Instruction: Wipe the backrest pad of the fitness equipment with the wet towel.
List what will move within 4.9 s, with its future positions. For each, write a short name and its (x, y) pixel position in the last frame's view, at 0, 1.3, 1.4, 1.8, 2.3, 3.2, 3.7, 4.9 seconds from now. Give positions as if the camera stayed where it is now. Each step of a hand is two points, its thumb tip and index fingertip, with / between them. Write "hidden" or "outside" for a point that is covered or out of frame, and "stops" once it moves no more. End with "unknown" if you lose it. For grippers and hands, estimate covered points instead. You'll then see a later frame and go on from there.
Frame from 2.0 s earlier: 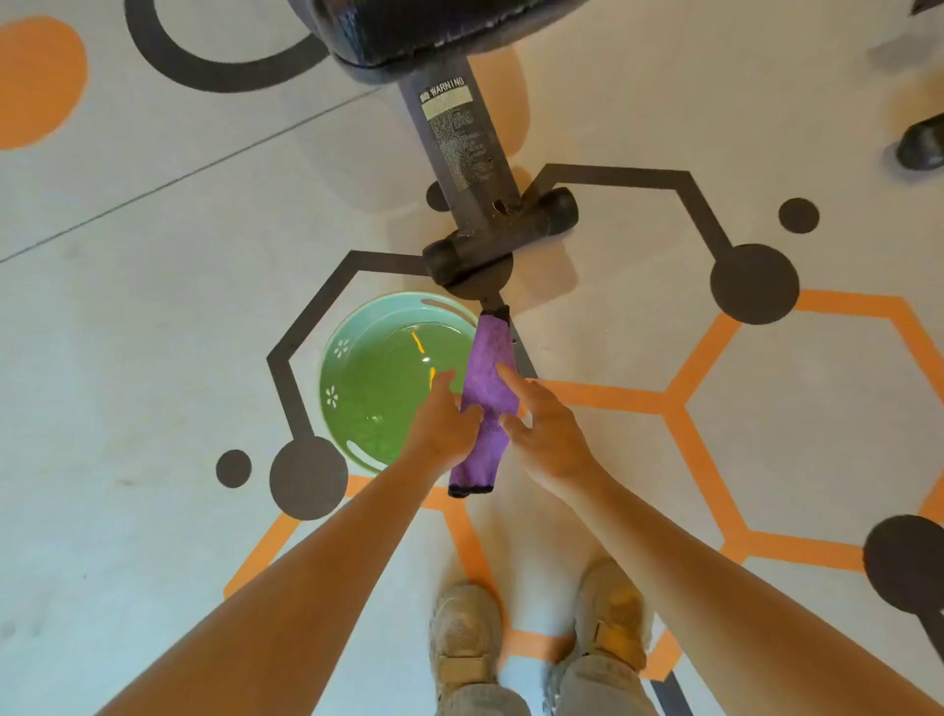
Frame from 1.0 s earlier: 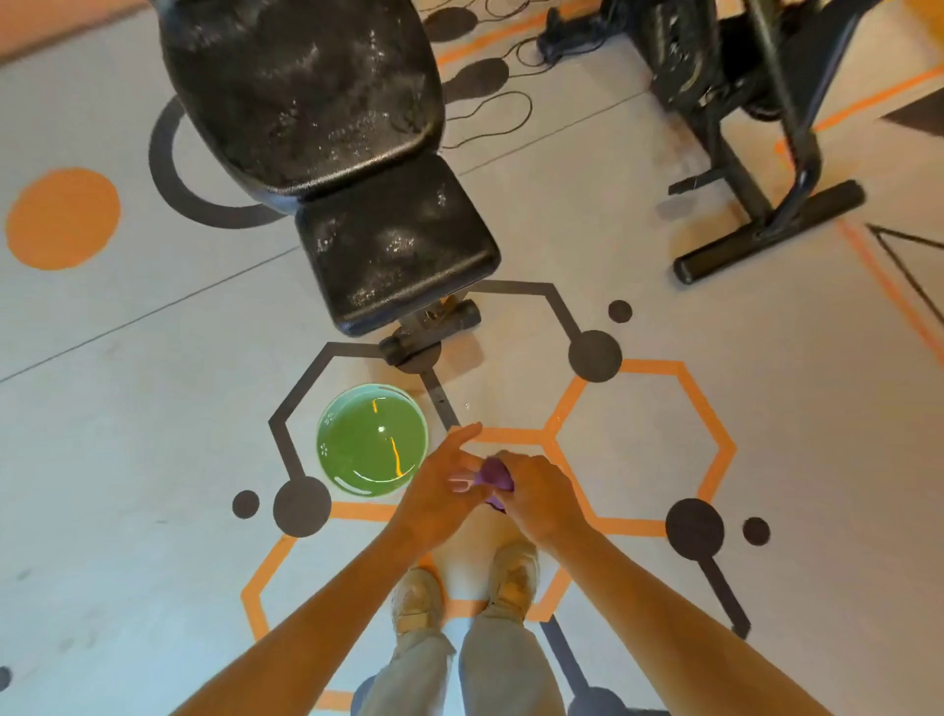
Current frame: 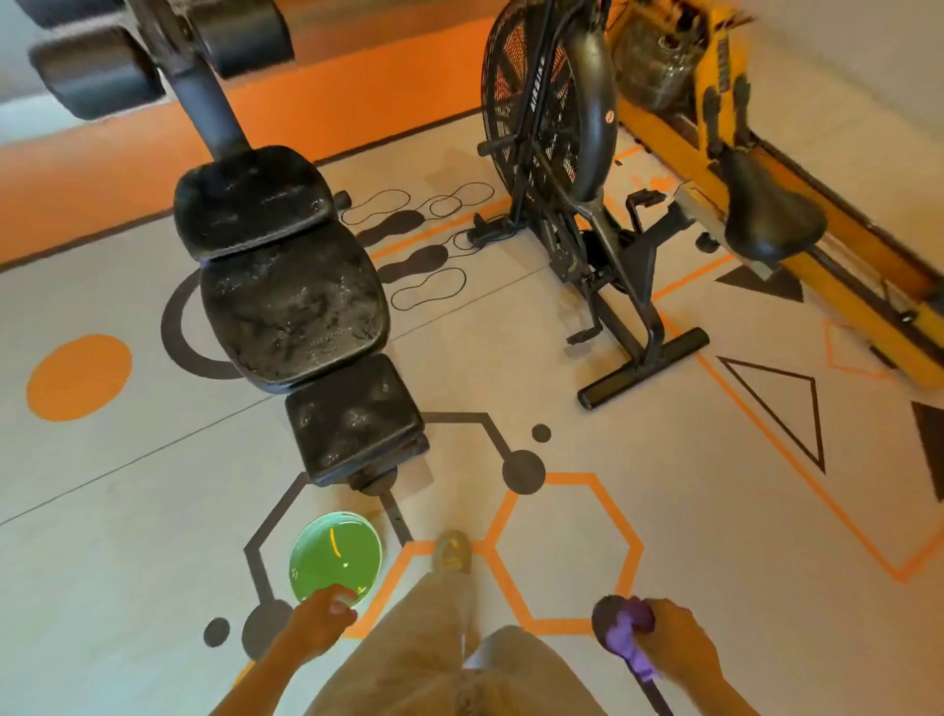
purple towel: (630, 632) (571, 203) (555, 181) (461, 131) (343, 120) (277, 155) (265, 153) (265, 165)
right hand: (635, 626)/(638, 652) (568, 208)/(580, 211) (546, 183)/(572, 200) (455, 133)/(461, 135) (342, 113)/(344, 113) (274, 148)/(264, 142) (271, 157)/(260, 145) (275, 173)/(263, 159)

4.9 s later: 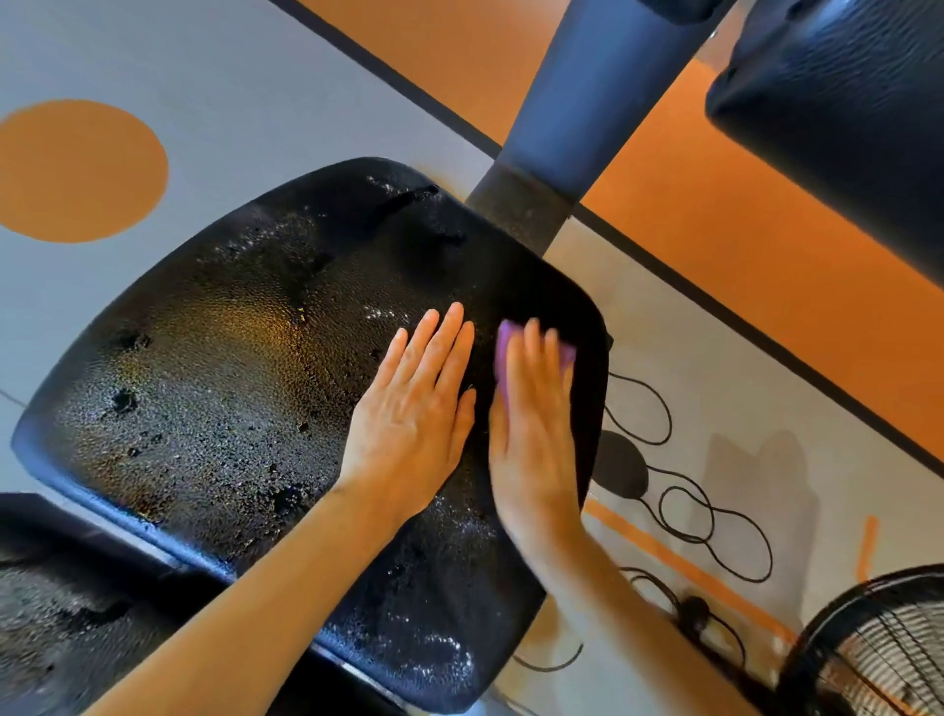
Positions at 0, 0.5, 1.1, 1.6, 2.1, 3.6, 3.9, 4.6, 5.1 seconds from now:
purple towel: (513, 351) (528, 284) (460, 353) (494, 253) (467, 245) (392, 283) (375, 243) (340, 223) (349, 169)
left hand: (469, 388)/(458, 325) (467, 386)/(457, 327) (384, 368)/(360, 299) (386, 365)/(363, 296) (389, 364)/(366, 294) (278, 340)/(247, 269) stops
right hand: (507, 391)/(526, 336) (529, 310)/(540, 259) (458, 390)/(468, 327) (497, 273)/(509, 224) (464, 270)/(480, 222) (392, 316)/(403, 256) (377, 276)/(384, 212) (343, 253)/(350, 196) (361, 191)/(361, 148)

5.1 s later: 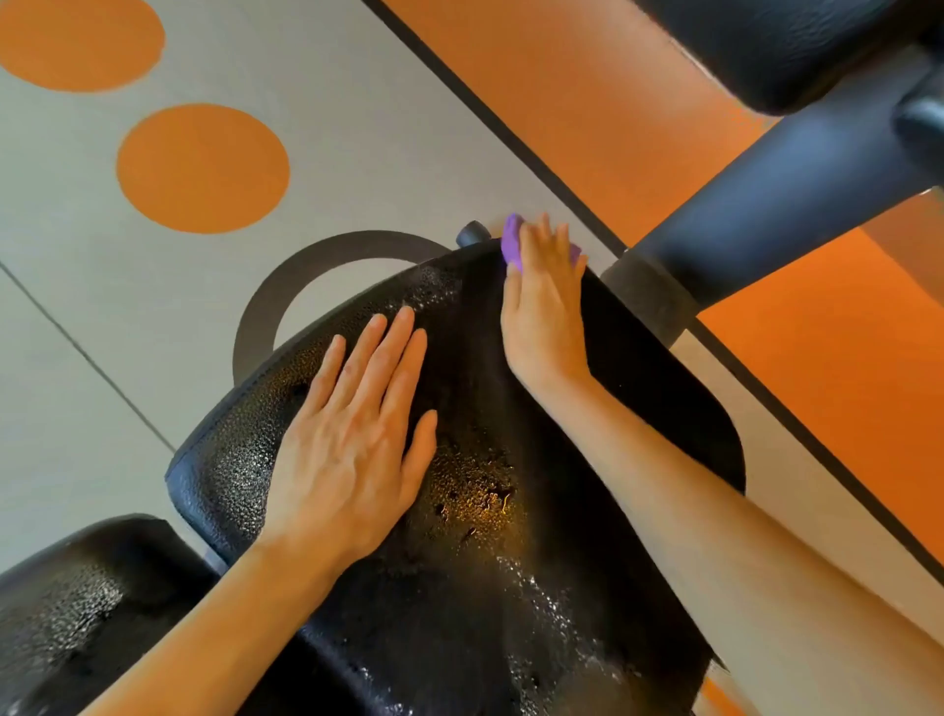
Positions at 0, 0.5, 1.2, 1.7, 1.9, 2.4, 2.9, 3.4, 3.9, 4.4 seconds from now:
purple towel: (515, 244) (490, 262) (457, 277) (432, 331) (417, 306) (432, 259) (288, 344) (398, 267) (337, 294) (420, 418)
left hand: (429, 411)/(412, 332) (431, 409)/(414, 329) (387, 425)/(344, 340) (381, 425)/(341, 342) (379, 427)/(333, 342) (311, 470)/(240, 390) (308, 468)/(237, 391) (310, 465)/(238, 387) (296, 488)/(223, 406) (299, 489)/(224, 405)
right hand: (523, 267)/(530, 225) (490, 294)/(486, 245) (463, 320)/(443, 270) (437, 363)/(418, 307) (402, 314)/(393, 273) (424, 253)/(417, 259) (259, 343)/(269, 356) (373, 252)/(383, 268) (333, 301)/(337, 250) (420, 434)/(414, 368)

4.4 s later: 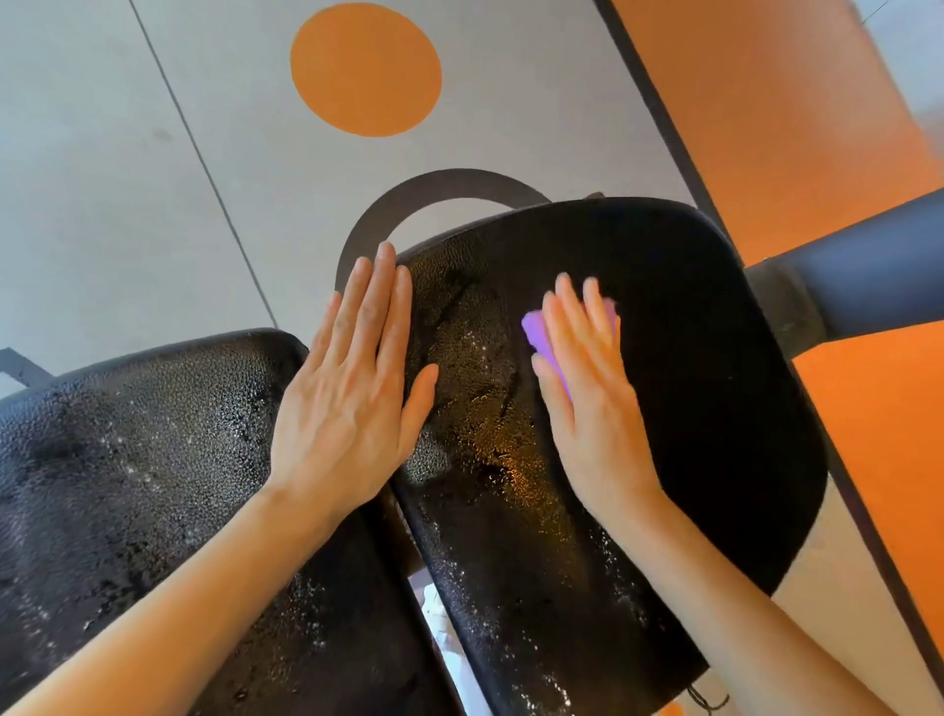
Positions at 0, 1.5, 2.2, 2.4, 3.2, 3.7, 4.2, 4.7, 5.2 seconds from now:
purple towel: (543, 338) (452, 360) (509, 222) (363, 291) (416, 438) (351, 343) (391, 413) (439, 514) (398, 419)
left hand: (431, 359)/(395, 266) (423, 356)/(386, 266) (308, 388)/(266, 303) (310, 390)/(268, 306) (307, 387)/(266, 301) (305, 391)/(280, 312) (315, 417)/(296, 330) (327, 467)/(300, 376) (329, 468)/(299, 377)
right hand: (539, 352)/(552, 292) (453, 382)/(451, 324) (500, 223)/(491, 200) (351, 290)/(346, 267) (424, 459)/(406, 401) (350, 365)/(346, 318) (390, 441)/(382, 386) (452, 552)/(419, 502) (410, 437)/(411, 382)

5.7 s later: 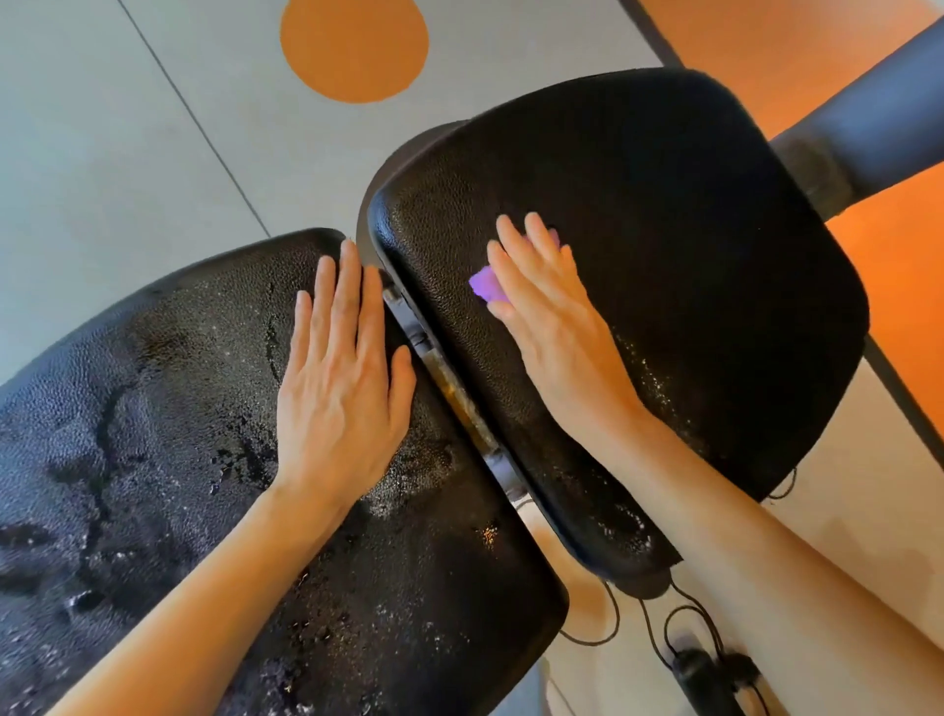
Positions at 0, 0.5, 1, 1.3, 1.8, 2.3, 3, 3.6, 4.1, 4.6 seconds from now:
purple towel: (488, 283) (574, 362) (574, 265) (605, 337) (632, 310) (706, 463) (720, 445) (658, 354) (630, 536) (536, 421)
left hand: (396, 339)/(360, 255) (399, 340)/(360, 258) (404, 345)/(370, 261) (536, 467)/(521, 375) (573, 509)/(523, 411) (585, 516)/(533, 416) (584, 517)/(538, 414) (580, 512)/(537, 414) (553, 500)/(538, 415) (526, 516)/(529, 412)
right hand: (509, 306)/(504, 253) (587, 375)/(580, 323) (590, 281)/(587, 235) (623, 351)/(620, 300) (650, 330)/(648, 286) (712, 484)/(703, 425) (728, 467)/(724, 417) (675, 379)/(670, 335) (640, 558)/(621, 506) (554, 441)/(547, 400)

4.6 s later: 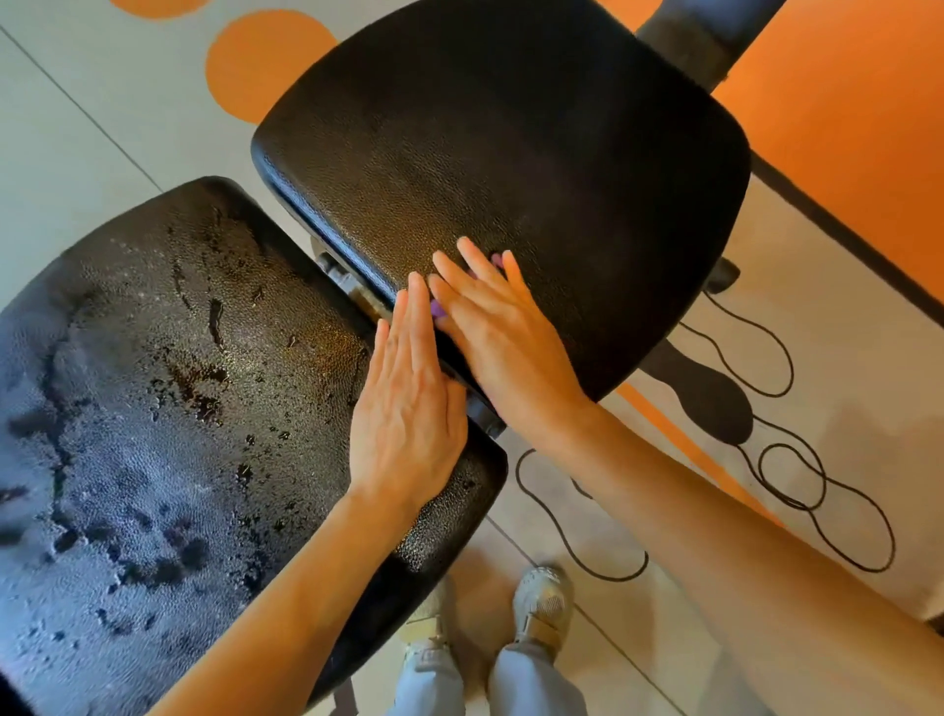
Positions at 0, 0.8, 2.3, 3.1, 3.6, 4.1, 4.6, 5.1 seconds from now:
purple towel: (443, 304) (603, 268) (734, 211) (758, 126) (733, 199) (675, 317) (586, 419) (660, 331)
left hand: (441, 382)/(417, 282) (520, 388)/(515, 314) (651, 329)/(699, 290) (646, 328)/(686, 282) (645, 322)/(675, 278) (579, 340)/(608, 278) (545, 380)/(567, 312) (543, 373)/(563, 303)
right hand: (462, 317)/(450, 284) (609, 296)/(616, 265) (744, 224)/(738, 202) (785, 127)/(767, 111) (728, 220)/(712, 205) (672, 337)/(700, 306) (575, 422)/(624, 392) (663, 342)/(669, 309)

